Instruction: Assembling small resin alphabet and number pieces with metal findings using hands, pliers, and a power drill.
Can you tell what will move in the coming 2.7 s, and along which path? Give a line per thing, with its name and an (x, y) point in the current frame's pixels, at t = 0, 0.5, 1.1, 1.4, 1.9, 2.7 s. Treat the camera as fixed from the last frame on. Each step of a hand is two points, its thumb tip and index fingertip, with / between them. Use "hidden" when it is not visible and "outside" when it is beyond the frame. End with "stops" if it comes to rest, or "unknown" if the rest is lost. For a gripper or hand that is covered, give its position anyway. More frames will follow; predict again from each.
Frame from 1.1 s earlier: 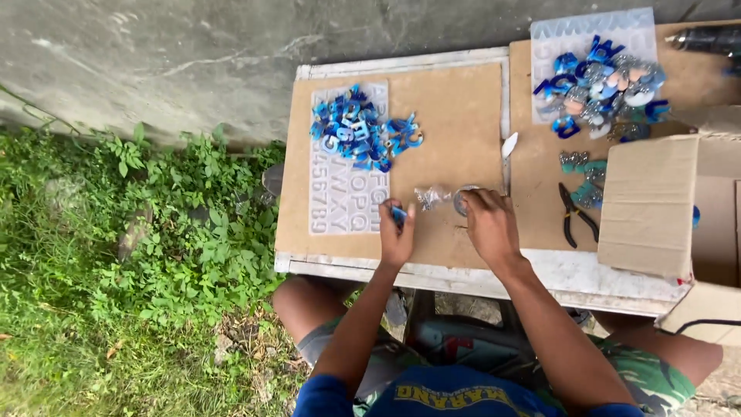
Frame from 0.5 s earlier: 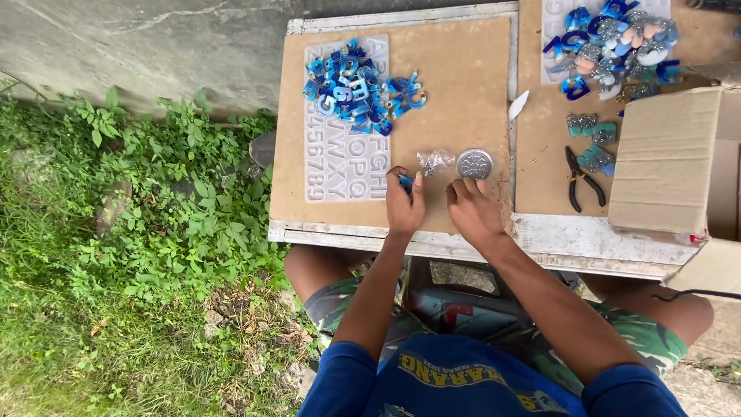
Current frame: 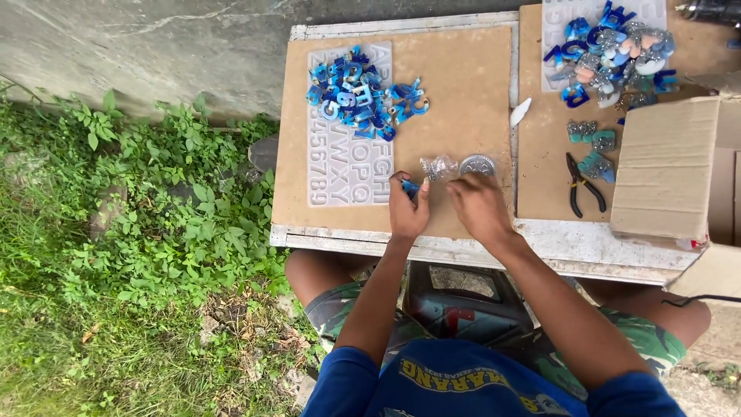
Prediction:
small blue resin letter piece: (409, 186) (438, 209) (452, 219) (446, 220) (392, 228) (424, 205)
tiny metal eye pin: hidden (467, 191) (478, 193) (482, 195) hidden hidden
left hand: (424, 182)/(408, 176) (471, 211)/(456, 183) (486, 223)/(481, 192) (475, 220)/(464, 190) (405, 218)/(400, 218) (440, 200)/(429, 175)
right hand: (452, 189)/(452, 188) (478, 189)/(469, 191) (487, 194)/(478, 194) (489, 194)/(484, 199) (486, 233)/(485, 232) (439, 175)/(442, 181)

